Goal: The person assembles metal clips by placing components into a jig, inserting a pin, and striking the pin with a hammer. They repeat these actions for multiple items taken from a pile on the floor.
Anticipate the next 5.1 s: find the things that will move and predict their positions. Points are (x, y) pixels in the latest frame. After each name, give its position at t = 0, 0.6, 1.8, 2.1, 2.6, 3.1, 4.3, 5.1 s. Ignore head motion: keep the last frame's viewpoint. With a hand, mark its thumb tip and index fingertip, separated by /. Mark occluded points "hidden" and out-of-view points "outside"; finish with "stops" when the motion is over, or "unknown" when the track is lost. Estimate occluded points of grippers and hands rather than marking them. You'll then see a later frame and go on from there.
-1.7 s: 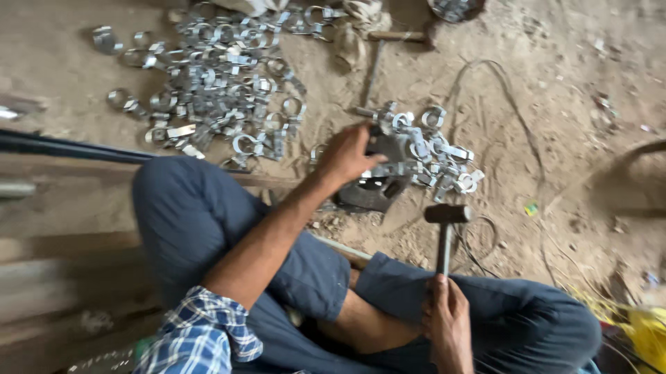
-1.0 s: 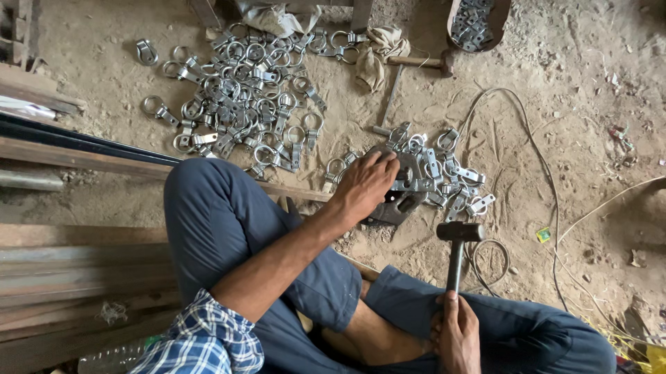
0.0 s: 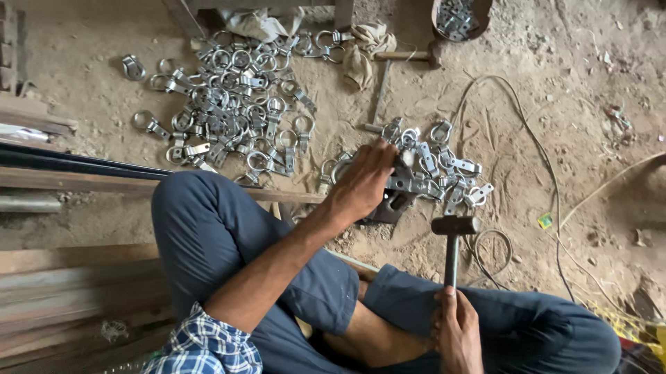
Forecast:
small steel sledge hammer: (452, 259) (452, 258) (454, 258) (453, 260) (453, 258) (451, 257) (447, 248) (448, 246)
steel punch with mushroomed head: (393, 145) (368, 137) (374, 133) (379, 133) (380, 138) (387, 150) (400, 169) (395, 178)
left hand: (391, 163)/(392, 153) (372, 140)/(376, 135) (375, 139)/(382, 128) (384, 144)/(388, 135) (389, 151)/(391, 140) (398, 160)/(399, 151) (414, 176)/(412, 168) (407, 183)/(407, 173)
right hand: (450, 289)/(435, 299) (451, 289)/(436, 300) (452, 288)/(438, 300) (452, 290)/(437, 301) (451, 289)/(437, 301) (451, 287)/(435, 300) (445, 276)/(429, 290) (446, 274)/(432, 288)

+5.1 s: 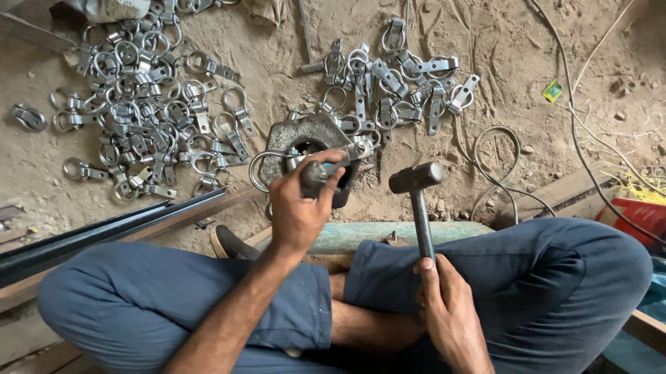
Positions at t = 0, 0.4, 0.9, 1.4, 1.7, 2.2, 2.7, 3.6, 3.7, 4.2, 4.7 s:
small steel sledge hammer: (421, 220) (423, 224) (412, 250) (410, 238) (423, 265) (420, 251) (415, 249) (428, 244) stops
steel punch with mushroomed head: (325, 170) (332, 176) (346, 190) (342, 176) (344, 176) (241, 123) (255, 126) (240, 112) (258, 84) (351, 79) (372, 124)
shiny metal clip with ring: (304, 162) (304, 162) (304, 162) (304, 162) (304, 162) (304, 162) (304, 162) (296, 166) (305, 156) (339, 147) (340, 150)
left hand: (341, 171)/(338, 157) (350, 174)/(344, 156) (349, 193)/(346, 171) (355, 184)/(344, 171) (348, 183)/(345, 162) (281, 133)/(265, 126) (284, 147)/(271, 131) (241, 139)/(235, 120) (247, 108)/(251, 95) (313, 72)/(324, 73) (362, 101)/(355, 107)
right hand: (425, 261)/(416, 277) (426, 263)/(415, 278) (421, 294)/(424, 293) (416, 295)/(435, 281) (426, 305)/(421, 313) (428, 285)/(413, 294) (421, 282)/(407, 291) (435, 277)/(419, 284) stops

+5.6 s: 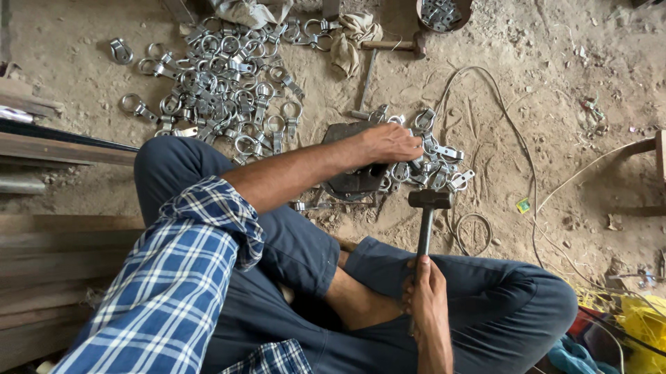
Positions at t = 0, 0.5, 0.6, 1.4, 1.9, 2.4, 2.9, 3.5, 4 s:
steel punch with mushroomed head: (414, 158) (363, 103) (327, 91) (349, 99) (292, 158) (301, 156) (303, 143) (308, 142) (318, 142)
shiny metal clip with ring: (377, 156) (359, 152) stops
left hand: (406, 141)/(409, 145) (361, 111)/(365, 106) (329, 104)/(332, 104) (358, 112)/(350, 115) (306, 161)/(303, 159) (311, 157)/(307, 153) (315, 147)/(315, 143) (320, 145)/(318, 141) (328, 147)/(324, 144)

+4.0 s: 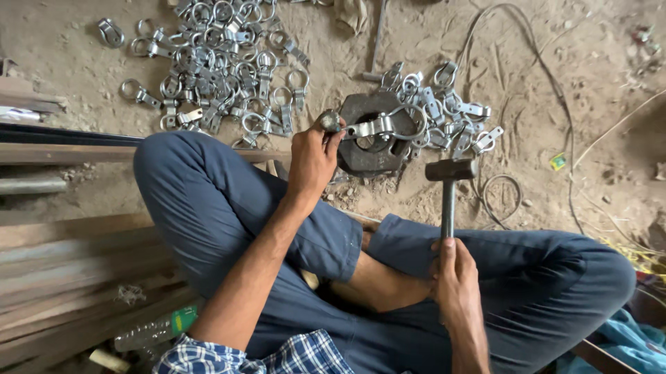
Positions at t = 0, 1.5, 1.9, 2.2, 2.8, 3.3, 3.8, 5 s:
small steel sledge hammer: (448, 210) (464, 217) (460, 215) (463, 215) (448, 211) (642, 236) (424, 222) (443, 218)
steel punch with mushroomed head: (334, 125) (317, 136) (321, 137) (322, 135) (339, 135) (343, 138) (339, 135) (335, 140)
left hand: (344, 130)/(340, 126) (329, 141)/(329, 136) (334, 139)/(331, 134) (335, 137)/(333, 133) (343, 141)/(338, 136) (345, 147)/(338, 146) (346, 143)/(341, 146) (342, 146)/(333, 145)
right hand: (450, 243)/(434, 254) (465, 247)/(445, 255) (463, 244)/(444, 253) (465, 244)/(445, 253) (444, 249)/(433, 262) (488, 237)/(485, 222) (427, 258)/(419, 271) (451, 248)/(428, 257)

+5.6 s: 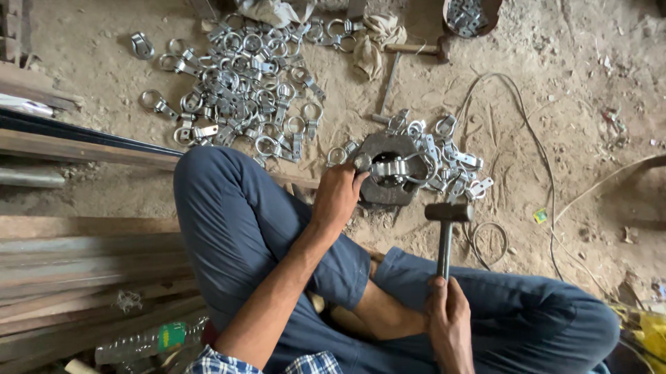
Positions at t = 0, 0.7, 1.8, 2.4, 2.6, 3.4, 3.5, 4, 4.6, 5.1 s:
small steel sledge hammer: (444, 248) (499, 227) (460, 244) (464, 243) (463, 242) (461, 243) (467, 242) (435, 225) (384, 193) (628, 272)
steel punch with mushroomed head: (363, 164) (370, 169) (316, 159) (340, 158) (339, 156) (352, 160) (354, 158) (357, 159) (356, 157) (362, 157)
left hand: (368, 171)/(357, 170) (367, 178)/(360, 169) (331, 160)/(331, 161) (352, 163)/(350, 154) (351, 162)/(350, 154) (359, 165)/(354, 159) stops
right hand: (440, 280)/(427, 287) (429, 248)/(433, 243) (457, 273)/(442, 283) (461, 271)/(446, 281) (461, 270)/(446, 279) (464, 274)/(446, 284) (471, 273)/(448, 288) (434, 258)/(419, 250) (396, 227)/(387, 227) (521, 242)/(498, 241)

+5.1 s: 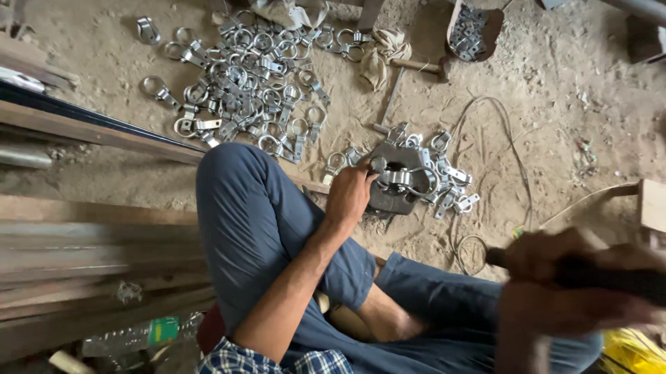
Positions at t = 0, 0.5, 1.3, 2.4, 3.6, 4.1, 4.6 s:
small steel sledge hammer: (624, 278) (458, 221) (436, 257) (446, 254) (434, 258) (429, 250) (414, 233)
steel punch with mushroomed head: (377, 166) (378, 168) (354, 168) (362, 170) (376, 170) (362, 168) (358, 167)
right hand: (530, 250)/(508, 249) (454, 256)/(437, 259) (443, 292)/(431, 306) (452, 288)/(436, 303) (436, 289)/(419, 301) (432, 284)/(425, 285) (421, 280)/(432, 257)

